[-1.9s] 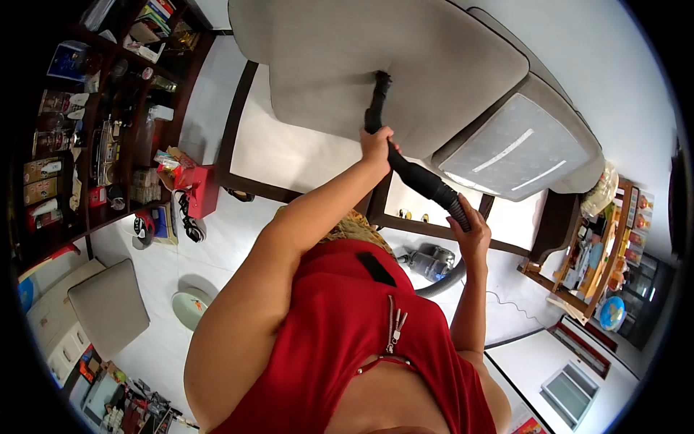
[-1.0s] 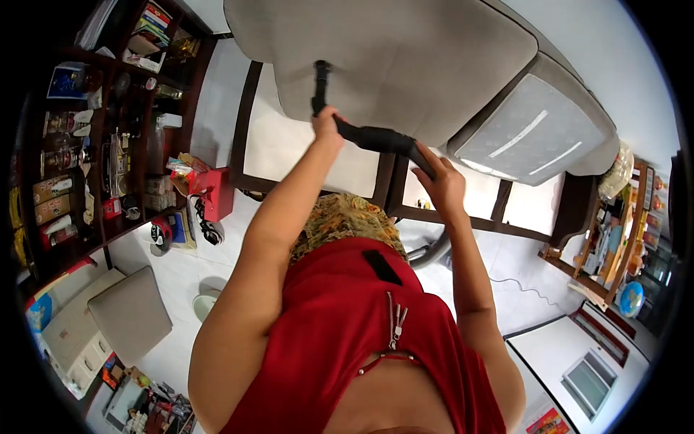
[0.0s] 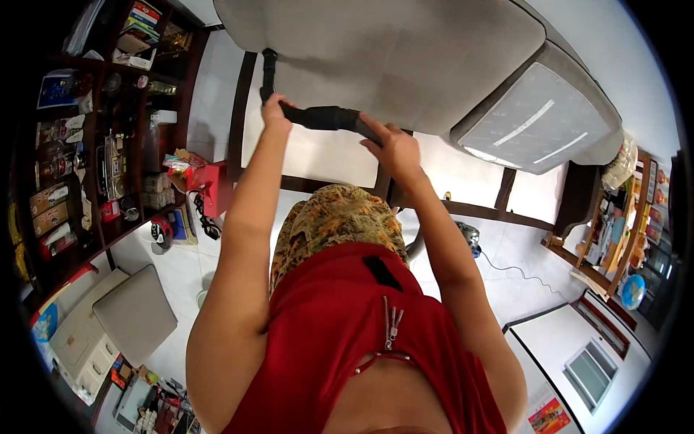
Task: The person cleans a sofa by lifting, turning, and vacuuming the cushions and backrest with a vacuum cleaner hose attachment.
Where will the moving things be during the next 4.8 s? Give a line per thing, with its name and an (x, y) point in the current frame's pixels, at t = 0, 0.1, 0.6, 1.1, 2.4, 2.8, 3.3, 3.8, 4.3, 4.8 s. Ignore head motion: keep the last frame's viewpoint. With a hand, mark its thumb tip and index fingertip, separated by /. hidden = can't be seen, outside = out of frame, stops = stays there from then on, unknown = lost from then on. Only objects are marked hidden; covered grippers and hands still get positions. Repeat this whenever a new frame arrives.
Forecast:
black vacuum hose handle with brush nozzle: (305, 117) (323, 122) (372, 149) (290, 112) (290, 118) (351, 132) (380, 156) (428, 147) (464, 175) (454, 155)
left hand: (282, 94)/(279, 96) (298, 99)/(294, 100) (353, 117)/(345, 114) (269, 90)/(267, 95) (269, 97)/(267, 101) (328, 109)/(326, 112) (362, 119)/(357, 121) (402, 120)/(399, 125) (446, 143)/(439, 142) (423, 131)/(421, 134)
right hand: (364, 143)/(365, 115) (382, 148)/(384, 119) (430, 192)/(439, 162) (349, 138)/(351, 106) (340, 138)/(341, 109) (410, 157)/(414, 128) (442, 200)/(450, 171) (484, 178)/(492, 156) (506, 216)/(516, 194) (504, 182)/(510, 161)

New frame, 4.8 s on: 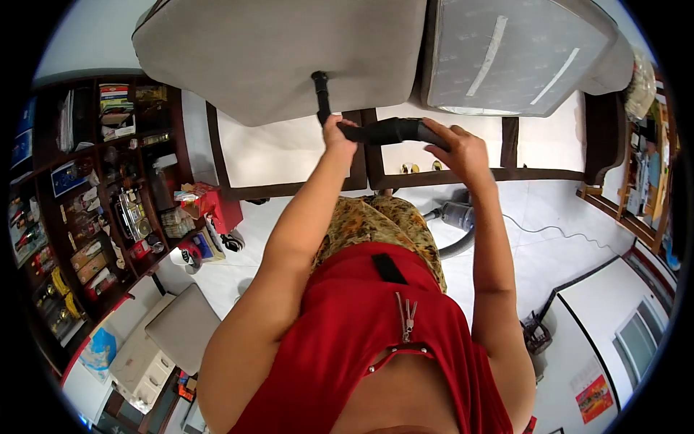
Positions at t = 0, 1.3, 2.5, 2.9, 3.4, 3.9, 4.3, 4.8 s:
black vacuum hose handle with brush nozzle: (364, 133) (443, 134) (461, 148) (479, 57) (458, 69) (390, 18) outside outside
left hand: (338, 115)/(339, 119) (413, 103)/(410, 108) (458, 109)/(439, 104) (460, 68)/(437, 48) (265, 37)/(248, 30) outside stops
right hand: (430, 148)/(427, 119) (513, 172)/(522, 143) (472, 187)/(501, 160) (470, 102)/(500, 78) (459, 117)/(478, 92) (386, 46)/outside (455, 58)/(477, 25) (492, 53)/(516, 33)

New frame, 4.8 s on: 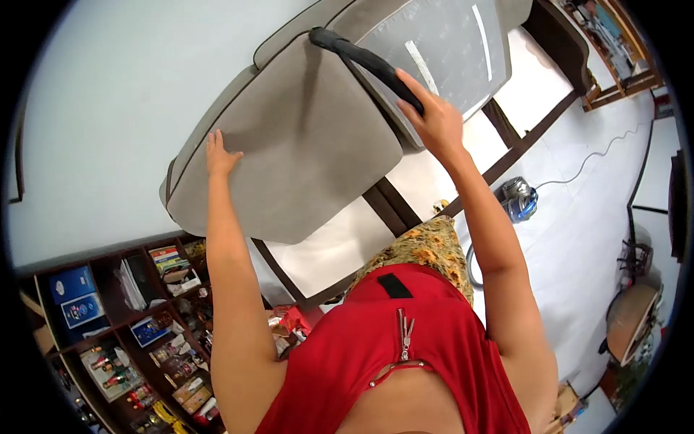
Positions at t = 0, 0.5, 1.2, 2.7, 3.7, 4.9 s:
black vacuum hose handle with brush nozzle: (369, 62) (414, 110) (430, 136) (530, 150) (283, 196) (303, 220)
large gray sofa seat cushion: (291, 146) (296, 145) (305, 148) (272, 237) (279, 174) (279, 169)
left hand: (240, 155)/(217, 128) (248, 126)/(220, 112) (304, 64)/(277, 63) (150, 216)/(140, 248) (215, 232)/(206, 228) (291, 210)/(296, 207)
right hand: (397, 102)/(399, 73) (430, 136)/(430, 115) (445, 161)/(444, 137) (539, 216)/(560, 190) (390, 273)/(383, 247) (338, 255)/(319, 219)

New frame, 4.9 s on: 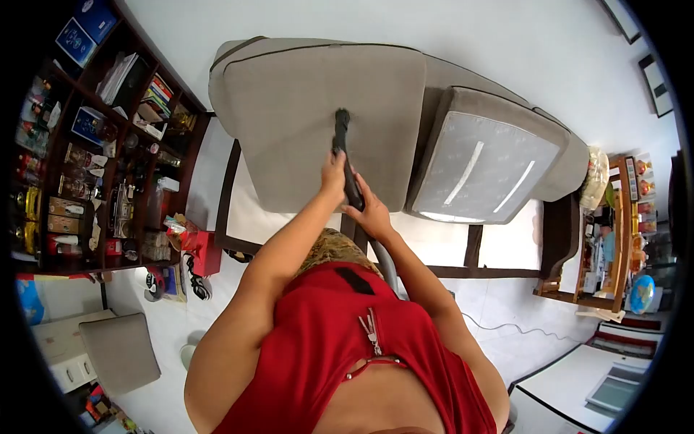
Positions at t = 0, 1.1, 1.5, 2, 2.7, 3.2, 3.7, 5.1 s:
black vacuum hose handle with brush nozzle: (345, 165) (335, 173) (306, 129) (324, 168) (305, 147) (314, 181) (303, 114) (299, 133)
left hand: (343, 152)/(343, 154) (342, 182)/(323, 155) (309, 99)/(304, 92) (332, 153)/(326, 154) (308, 110)/(303, 112) (319, 162)/(314, 162) (309, 82)/(305, 85) (304, 108)/(300, 116)
right hand: (346, 208)/(360, 174) (333, 240)/(342, 233) (313, 184)/(326, 175) (321, 223)/(330, 214) (323, 213)/(336, 201) (324, 252)/(337, 240) (302, 165)/(326, 150) (306, 191)/(323, 166)

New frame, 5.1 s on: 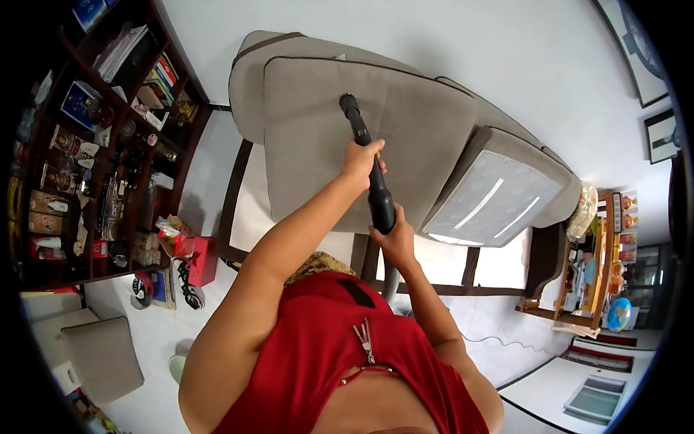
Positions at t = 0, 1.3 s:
left hand: (384, 139)/(377, 146) (369, 129)/(364, 136)
right hand: (372, 227)/(391, 203) (371, 211)/(384, 190)

